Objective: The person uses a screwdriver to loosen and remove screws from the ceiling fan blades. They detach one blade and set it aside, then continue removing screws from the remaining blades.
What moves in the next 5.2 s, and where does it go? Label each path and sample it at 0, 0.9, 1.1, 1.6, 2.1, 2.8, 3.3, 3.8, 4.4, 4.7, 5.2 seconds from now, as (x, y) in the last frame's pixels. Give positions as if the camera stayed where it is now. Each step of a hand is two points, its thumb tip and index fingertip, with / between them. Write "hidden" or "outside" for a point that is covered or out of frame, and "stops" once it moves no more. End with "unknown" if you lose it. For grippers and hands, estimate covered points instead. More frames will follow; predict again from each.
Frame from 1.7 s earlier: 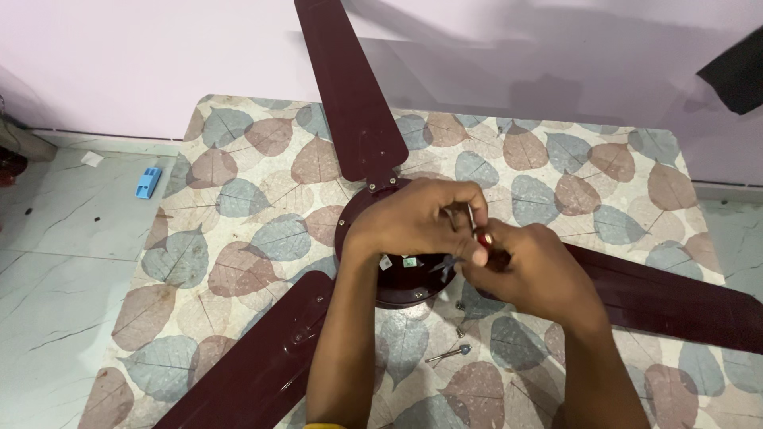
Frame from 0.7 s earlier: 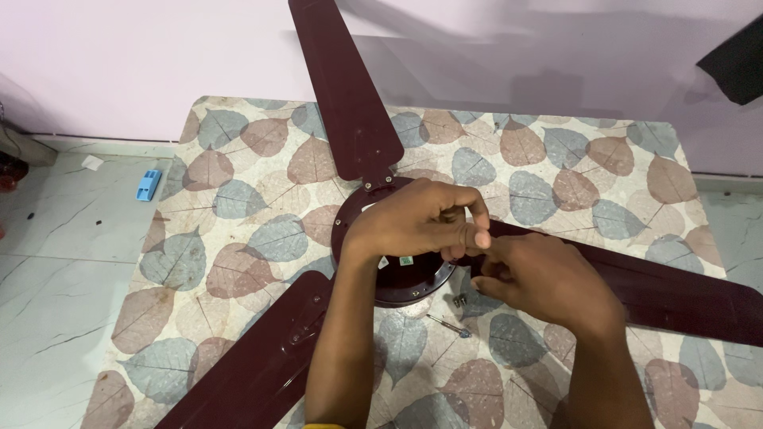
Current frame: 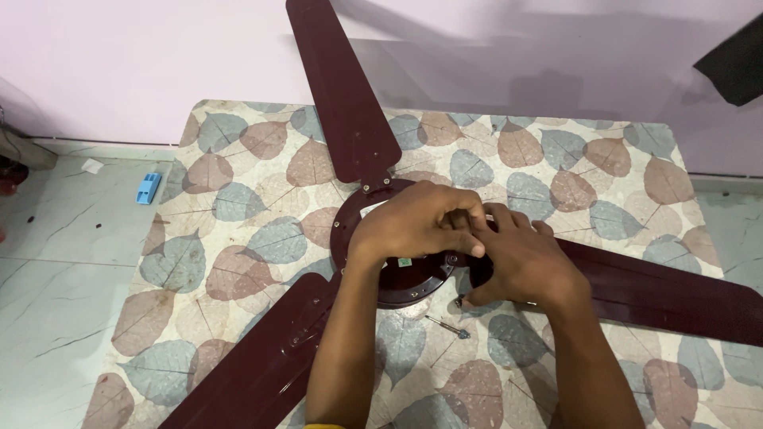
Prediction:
maroon fan blade: (632, 286) (628, 278) (624, 272) (617, 259) (605, 272) (597, 271) (616, 293) (651, 301) (698, 302) (690, 304) (685, 306)
left hand: (483, 255)/(478, 232) (482, 235)/(478, 203) (478, 218)/(472, 197) (472, 178)/(466, 146) (467, 183)/(460, 142) (479, 198)/(467, 150) (496, 224)/(526, 178) (551, 217)/(580, 182) (617, 214)/(645, 193) (623, 219)/(644, 201) (621, 217)/(649, 195)
right hand: (474, 314)/(470, 221) (484, 276)/(497, 195) (483, 268)/(502, 201) (508, 268)/(517, 194) (502, 291)/(508, 183) (517, 257)/(547, 175) (521, 257)/(553, 187) (578, 215)/(606, 175) (626, 215)/(673, 190) (632, 222)/(673, 205) (628, 221)/(661, 208)

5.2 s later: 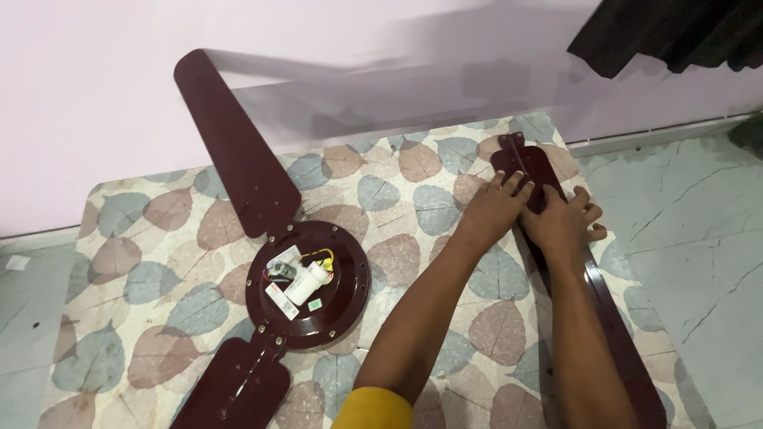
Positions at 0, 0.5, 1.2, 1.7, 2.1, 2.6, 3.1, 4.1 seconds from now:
red-capped clear screwdriver: hidden hidden outside outside outside (379, 381) (383, 309) (360, 254)
maroon fan blade: (579, 274) (564, 269) stops
left hand: (513, 205)/(531, 179) (459, 249)/(467, 228) (385, 330)/(382, 325) (369, 356)/(375, 351) outside (351, 415)/(354, 412) (355, 326)/(351, 324) (354, 263)/(354, 252)
right hand: (520, 206)/(545, 188) (472, 237)/(468, 207) (400, 344)/(406, 331) (395, 368)/(398, 345) (390, 374)/(397, 360) (387, 354)/(396, 344) (401, 309)/(402, 295) (372, 245)/(374, 222)

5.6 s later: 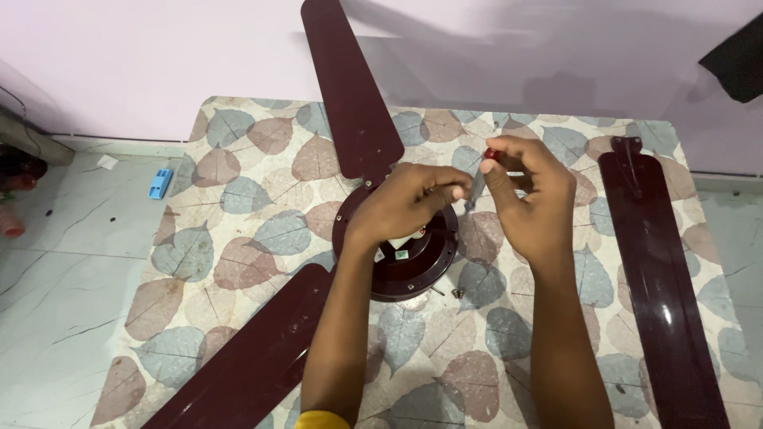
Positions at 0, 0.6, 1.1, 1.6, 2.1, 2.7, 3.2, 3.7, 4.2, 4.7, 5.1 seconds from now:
red-capped clear screwdriver: (478, 186) (498, 205) (492, 213) (491, 215) (495, 220) (501, 221) (504, 219) (507, 214) (496, 216) (491, 226) (505, 224)
maroon ceiling fan: (395, 238) (400, 240) (400, 237) (402, 236) (402, 238) (405, 244) (400, 251) (394, 258) (381, 247) stops
left hand: (465, 194)/(475, 182) (399, 159)/(367, 132) (408, 173)/(379, 154) (401, 169)/(385, 171) (399, 176)/(386, 177) (405, 183)/(397, 175) (414, 191)/(414, 187) (432, 203)/(433, 192) (443, 180)/(440, 166) (467, 226)/(465, 212) (481, 255)/(476, 224)
right hand: (484, 161)/(492, 141) (496, 162)/(491, 145) (487, 172)/(480, 152) (485, 185)/(482, 165) (489, 186)/(488, 167) (500, 180)/(498, 160) (502, 183)/(502, 163) (507, 181)/(504, 159) (490, 180)/(489, 156) (483, 194)/(485, 165) (495, 192)/(493, 166)

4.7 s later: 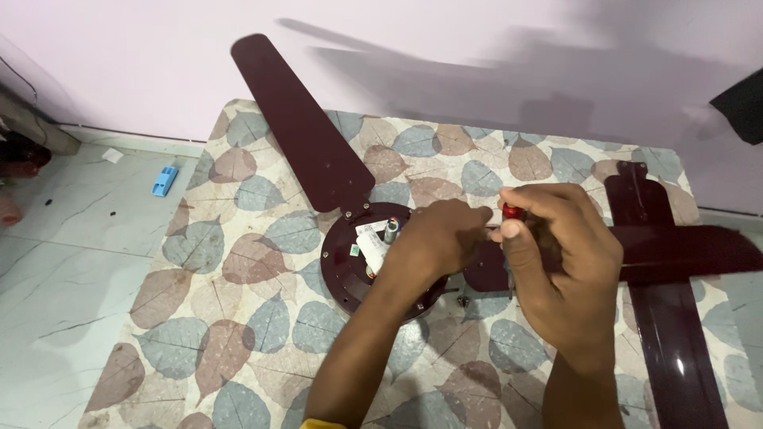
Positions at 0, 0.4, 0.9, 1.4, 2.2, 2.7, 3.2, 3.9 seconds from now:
red-capped clear screwdriver: (510, 253) (522, 252) (521, 248) (469, 223) stops
left hand: (477, 246)/(476, 232) (488, 274)/(485, 243) (478, 256)/(480, 229) (465, 209)/(471, 181) (461, 228)/(465, 215) (468, 228)/(465, 209) (467, 229)/(464, 211) (463, 238)/(464, 218)
right hand: (502, 220)/(505, 192) (514, 219)/(513, 193) (514, 217)/(514, 194) (491, 220)/(499, 206) (478, 223)/(482, 208) (479, 218)/(482, 201) (477, 220)/(481, 206) (474, 218)/(481, 208)

